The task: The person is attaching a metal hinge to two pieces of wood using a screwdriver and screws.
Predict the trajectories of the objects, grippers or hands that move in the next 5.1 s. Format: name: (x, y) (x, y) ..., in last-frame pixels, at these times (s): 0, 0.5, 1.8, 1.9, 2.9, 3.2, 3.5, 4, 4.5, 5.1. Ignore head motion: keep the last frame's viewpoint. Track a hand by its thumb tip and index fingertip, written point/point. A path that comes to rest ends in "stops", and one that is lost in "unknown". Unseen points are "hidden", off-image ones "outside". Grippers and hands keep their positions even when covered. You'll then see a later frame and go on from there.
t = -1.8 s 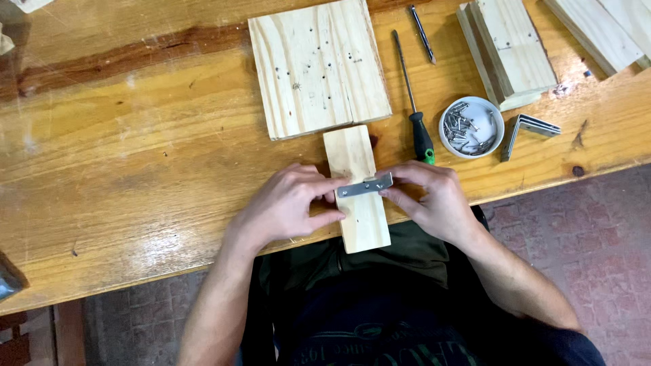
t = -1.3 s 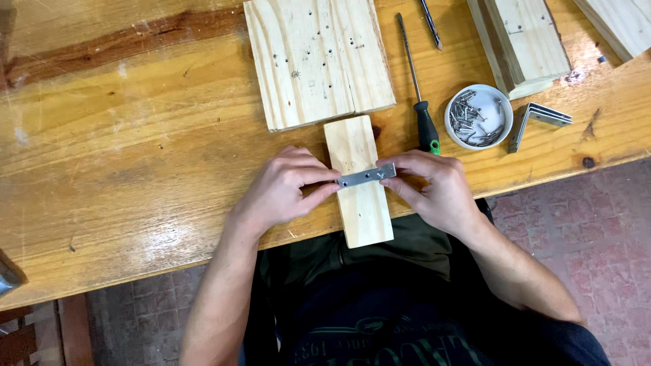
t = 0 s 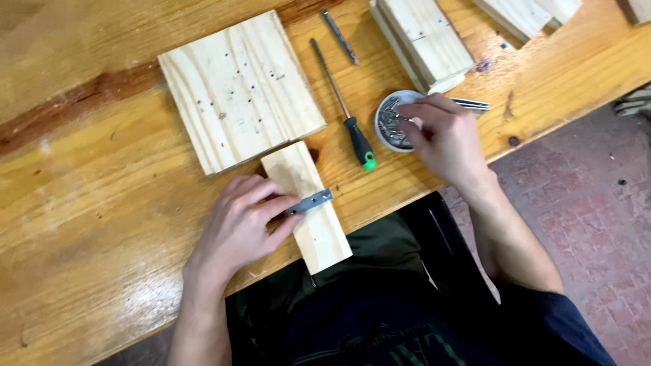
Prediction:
green and black screwdriver: (348, 117) (348, 117) (348, 117) (348, 117) (348, 117) (348, 117) (348, 117) (349, 116) (385, 102) (343, 158)
small silver screw: hidden hidden (325, 183) (325, 183) (305, 200) (304, 202) (311, 199) stops
left hand: (299, 217)/(299, 206) (304, 215)/(302, 202) (292, 197)/(293, 196) (291, 200)/(292, 198) (296, 204)/(294, 207) (297, 204)/(292, 208) (300, 204)/(295, 204) (310, 203)/(303, 174) (286, 171)/(260, 136) (303, 210)/(301, 193)
right hand: (406, 121)/(399, 111) (400, 129)/(401, 125) (316, 192)/(312, 195) (315, 189)/(309, 182) (310, 202)/(286, 160) (311, 203)/(286, 173) (316, 203)/(301, 167) (351, 166)/(360, 126) (415, 133)/(445, 120) (378, 136)/(421, 56)

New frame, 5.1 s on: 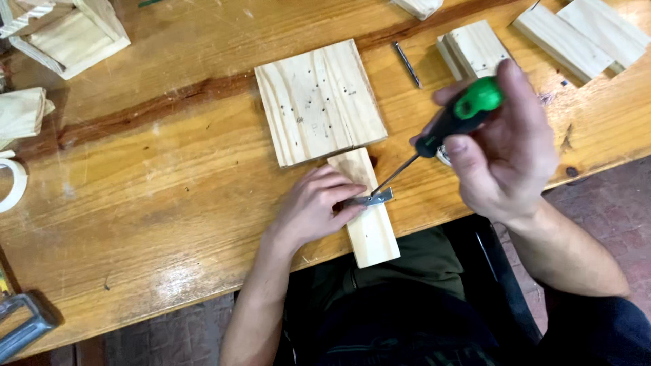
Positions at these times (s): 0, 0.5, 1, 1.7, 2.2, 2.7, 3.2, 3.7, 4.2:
green and black screwdriver: (420, 154) (394, 167) (386, 173) (376, 155) (393, 182) (387, 184) (373, 173) (383, 178) (379, 176)
left hand: (365, 205)/(365, 191) (368, 203)/(367, 199) (366, 198)/(365, 189) (375, 165)/(378, 143) (360, 204)/(352, 179) (357, 257)/(360, 192) stops
right hand: (460, 132)/(514, 66) (410, 154)/(428, 99) (380, 171)/(413, 120) (372, 153)/(380, 116) (389, 188)/(422, 154) (378, 181)/(413, 138) (382, 156)/(381, 113) (365, 181)/(396, 137) (394, 155)/(387, 122)

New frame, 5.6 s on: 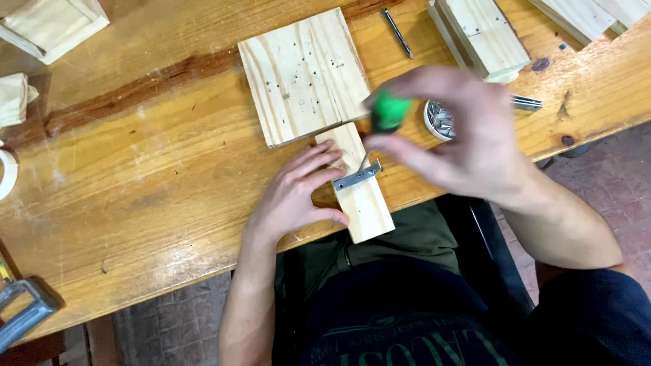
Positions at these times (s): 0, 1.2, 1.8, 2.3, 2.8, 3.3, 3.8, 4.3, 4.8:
narrow wooden plank: (355, 183) (372, 179) (374, 179) (374, 178) (372, 179) (370, 176) (364, 172) stops
metal L-shaped bracket: (359, 176) (374, 174) (374, 174) (374, 174) (374, 174) (374, 174) (356, 176) stops
green and black screwdriver: (372, 140) (407, 132) stops
small silver screw: (359, 174) (373, 172) stops
small silver screw: hidden hidden hidden hidden (444, 123) (428, 142) (354, 171) (343, 177) (348, 177)
left hand: (350, 228)/(348, 174) (371, 218)/(366, 171) (369, 217)/(370, 170) (369, 215)/(369, 168) (365, 215)/(367, 166) (364, 215)/(363, 165) (357, 193)/(354, 171) (346, 182)/(345, 174) (346, 184)/(342, 180)
right hand: (366, 155)/(382, 102) (412, 157)/(434, 148) (456, 112)/(461, 110) (454, 108)/(457, 107) (442, 118)/(451, 104) (423, 140)/(436, 128) (361, 171)/(361, 166) (350, 172)/(348, 171) (356, 188)/(351, 171)

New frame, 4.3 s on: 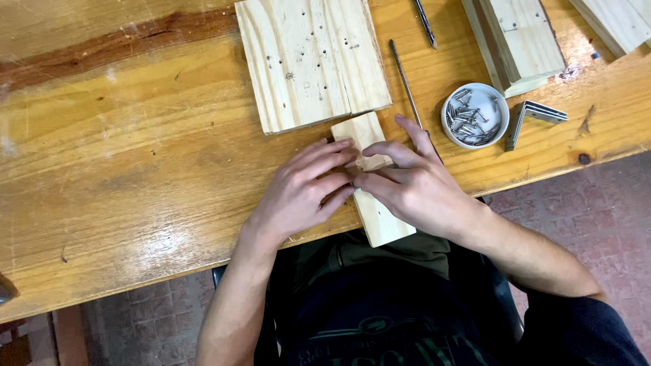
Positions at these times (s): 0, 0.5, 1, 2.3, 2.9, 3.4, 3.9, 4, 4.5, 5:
metal L-shaped bracket: (366, 181) (364, 180) (385, 172) stops
green and black screwdriver: (417, 116) (417, 116) (423, 124) (407, 165) (400, 156) (402, 164) (396, 159) (402, 153) (405, 166) (468, 136)
small silver screw: (354, 182) (359, 183) (363, 181) (367, 192) (364, 188) (363, 187) (363, 183) stops
left hand: (356, 187)/(355, 178) (356, 190)/(350, 184) (357, 186)/(358, 183) (362, 187)/(359, 183) (360, 192)/(361, 182) (363, 198)/(363, 181) (363, 201)/(361, 181) (367, 222)/(365, 177) (365, 219)/(356, 154) (365, 215)/(356, 162)
right hand: (362, 177)/(361, 176) (367, 196)/(364, 177) (429, 165)/(440, 137) (454, 152)/(484, 92) (392, 167)/(449, 115) (411, 161)/(475, 109) (402, 159)/(446, 113) (386, 148)/(455, 102) (415, 162)/(473, 111) (501, 126)/(566, 84)

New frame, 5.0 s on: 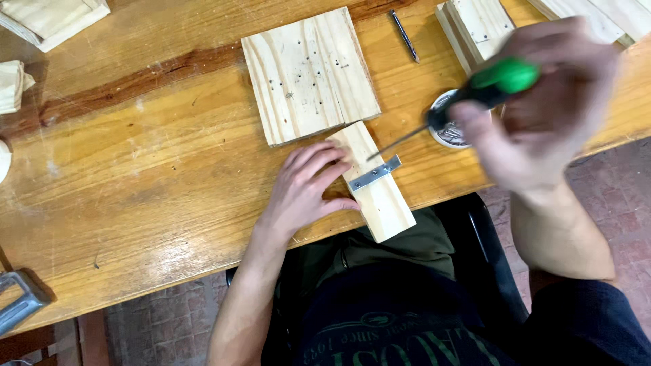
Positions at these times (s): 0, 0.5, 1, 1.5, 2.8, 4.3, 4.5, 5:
narrow wooden plank: (370, 182) (374, 183) (378, 181) (379, 182) (332, 160) (365, 76) (351, 73) (316, 96)
metal L-shaped bracket: (377, 173) (380, 172) (383, 172) (387, 170) (358, 171) (370, 106) (356, 100) (327, 115)
square wooden board with holes: (310, 76) (310, 76) (310, 76) (310, 76) (310, 76) (327, 121) (335, 143) (341, 162)
left hand: (361, 211)/(350, 164) (362, 205)/(364, 182) (357, 187)/(356, 176) (338, 175)/(338, 167) (347, 150)/(340, 136) (357, 159)/(322, 110) (366, 180)/(329, 130) (366, 193)/(331, 148)
right hand: (449, 113)/(492, 74) (428, 147)/(464, 152) (423, 161)/(441, 143) (398, 163)/(398, 161) (344, 158)/(329, 122) (382, 93)/(395, 70) (366, 87)/(376, 64) (327, 104)/(333, 83)

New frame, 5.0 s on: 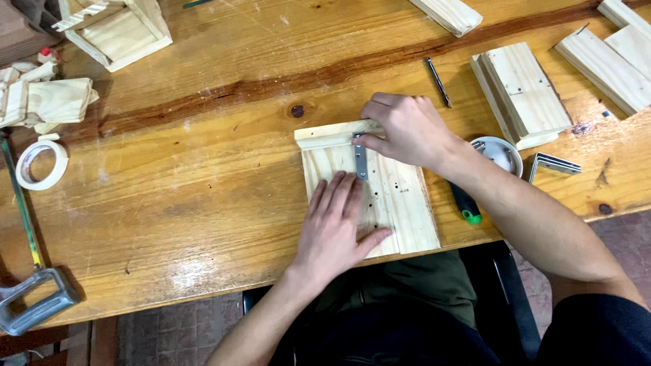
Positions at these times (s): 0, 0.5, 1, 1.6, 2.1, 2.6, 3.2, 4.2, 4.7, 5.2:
small silver screw: hidden hidden hidden hidden hidden hidden hidden hidden (479, 160) (375, 172)
left hand: (393, 231)/(361, 183) (378, 212)/(361, 176) (376, 212)/(361, 175) (377, 214)/(361, 175) (377, 212)/(363, 175) (377, 212)/(363, 175) (378, 210)/(364, 176) (392, 208)/(375, 172) (389, 207)/(374, 174) (384, 205)/(365, 174)
right hand: (361, 141)/(368, 123) (359, 144)/(360, 126) (356, 144)/(364, 128) (355, 144)/(363, 129) (357, 145)/(365, 129) (354, 145)/(363, 127) (371, 147)/(385, 116) (484, 166)/(474, 162) (485, 159)/(483, 159) (380, 174)/(373, 172)

